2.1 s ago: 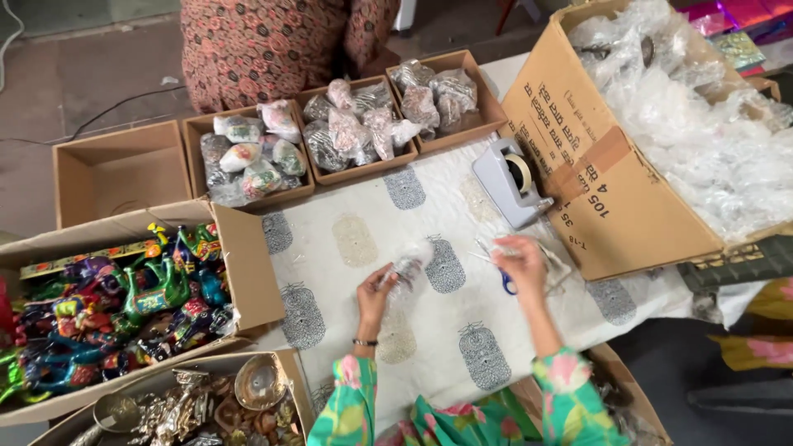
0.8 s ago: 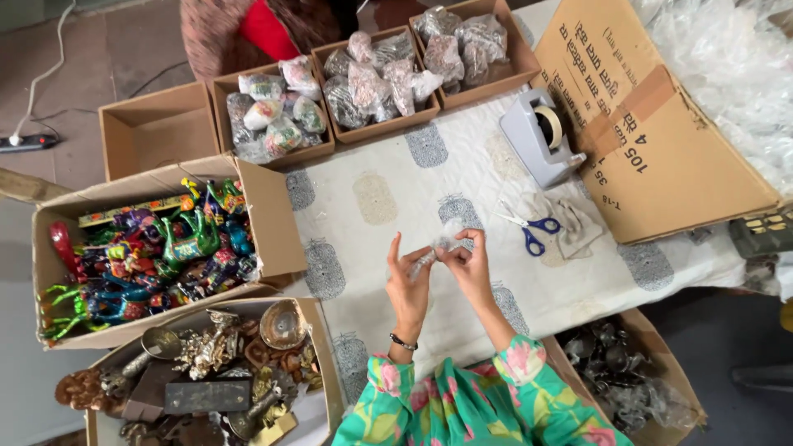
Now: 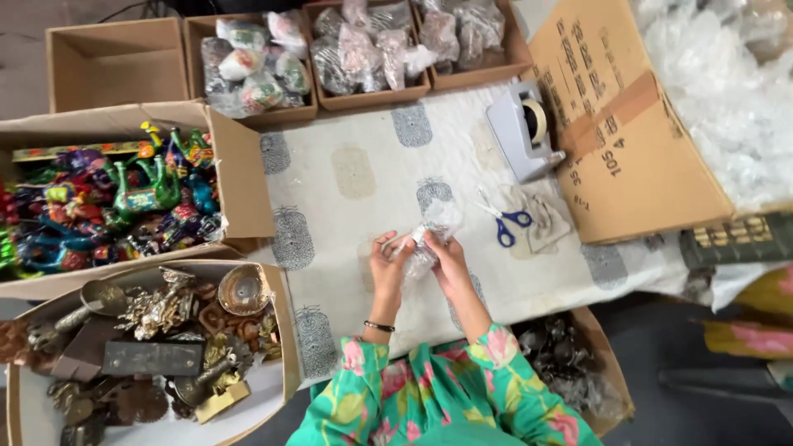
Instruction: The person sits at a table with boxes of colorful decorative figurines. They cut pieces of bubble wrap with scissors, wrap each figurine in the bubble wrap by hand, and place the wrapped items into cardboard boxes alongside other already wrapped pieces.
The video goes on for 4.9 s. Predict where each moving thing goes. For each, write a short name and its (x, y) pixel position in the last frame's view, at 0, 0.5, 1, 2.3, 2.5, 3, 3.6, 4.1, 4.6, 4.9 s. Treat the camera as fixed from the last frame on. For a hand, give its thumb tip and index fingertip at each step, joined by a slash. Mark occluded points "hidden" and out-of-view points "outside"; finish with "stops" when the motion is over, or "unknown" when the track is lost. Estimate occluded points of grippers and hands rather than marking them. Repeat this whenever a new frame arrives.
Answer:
small figurine in bubble wrap: (423, 243) (431, 250) (421, 246) (428, 243) (428, 247) (432, 260) (417, 244) (402, 239) (419, 229) (409, 238)
left hand: (410, 243)/(394, 231) (401, 293)/(387, 271) (406, 230)/(415, 236) (423, 254)/(427, 218) (439, 263)/(428, 223) (430, 263)/(424, 230) (410, 241)/(409, 243) (401, 240)/(401, 241) (398, 244)/(386, 219) (412, 251)/(406, 226)
right hand: (429, 235)/(427, 230) (455, 225)/(445, 217) (431, 272)/(418, 262) (430, 235)/(422, 224) (432, 238)/(420, 227) (424, 247)/(421, 232) (427, 243)/(420, 219) (414, 238)/(417, 226) (421, 231)/(423, 193) (421, 243)/(403, 200)

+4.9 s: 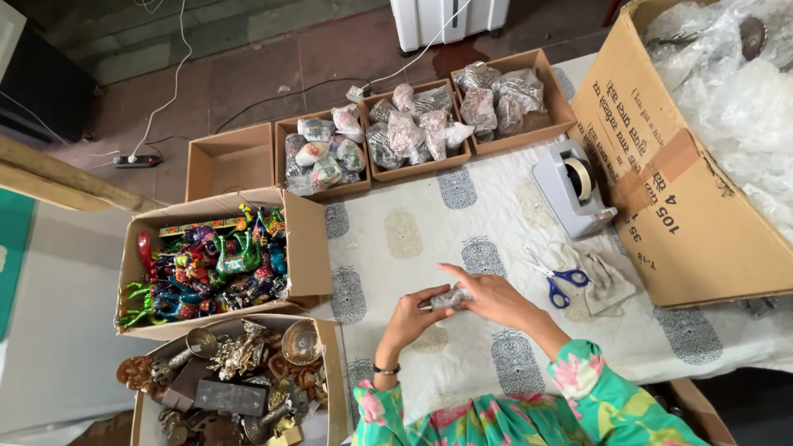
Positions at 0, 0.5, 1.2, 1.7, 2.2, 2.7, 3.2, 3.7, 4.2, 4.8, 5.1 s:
small figurine in bubble wrap: (449, 299) (446, 281) (456, 299) (461, 304) (465, 306) (458, 302) stops
left hand: (451, 311)/(447, 286) (432, 292)/(433, 286) (463, 311)/(464, 304) (464, 310)/(458, 298) (473, 315)/(467, 287) (469, 318)/(468, 297) (464, 317)/(457, 293) (441, 294)/(453, 289) (450, 296)/(452, 286) (454, 303)/(454, 288) (449, 303)/(449, 289)
right hand: (459, 304)/(442, 262) (464, 295)/(476, 266) (472, 318)/(475, 289) (474, 316)/(472, 294) (474, 307)/(471, 289) (476, 305)/(464, 291) (468, 304)/(463, 293) (470, 303)/(470, 287) (470, 299)/(465, 294) (470, 303)/(462, 301) (475, 301)/(466, 301)

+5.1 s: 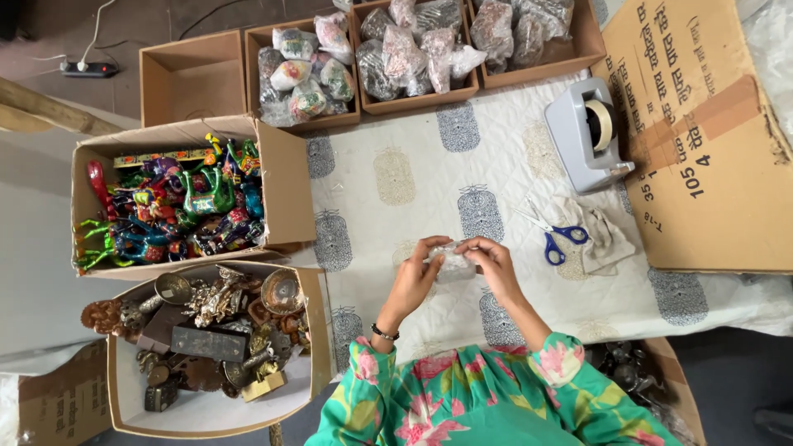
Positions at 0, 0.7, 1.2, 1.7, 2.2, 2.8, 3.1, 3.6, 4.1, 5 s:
small figurine in bubble wrap: (451, 260) (446, 259) (452, 249) (431, 252) (439, 254) (454, 253) (454, 254) (457, 242) (451, 243) (457, 248)
left hand: (442, 256)/(442, 241) (454, 265)/(451, 244) (449, 257)/(448, 238) (439, 255)/(432, 237) (446, 257)/(443, 239) (427, 244)/(444, 234) (440, 254)/(446, 236) (454, 253)/(443, 234) (449, 241)/(450, 234) (453, 255)/(450, 233)
right hand: (469, 252)/(459, 252) (459, 259)/(458, 253) (460, 255)/(463, 236) (444, 255)/(443, 246) (452, 255)/(456, 249) (468, 247)/(465, 232) (468, 248)/(464, 234) (475, 241)/(472, 227) (467, 245)/(466, 230) (463, 249)/(465, 237)

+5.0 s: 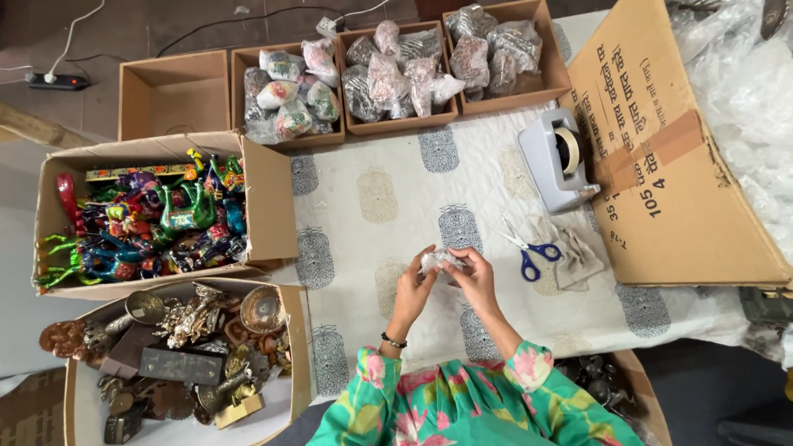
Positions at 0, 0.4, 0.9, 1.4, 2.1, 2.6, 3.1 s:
left hand: (436, 269)/(433, 248) (424, 269)/(427, 248) (416, 256)/(428, 244) (426, 260)/(422, 251) (428, 263)/(426, 250) stops

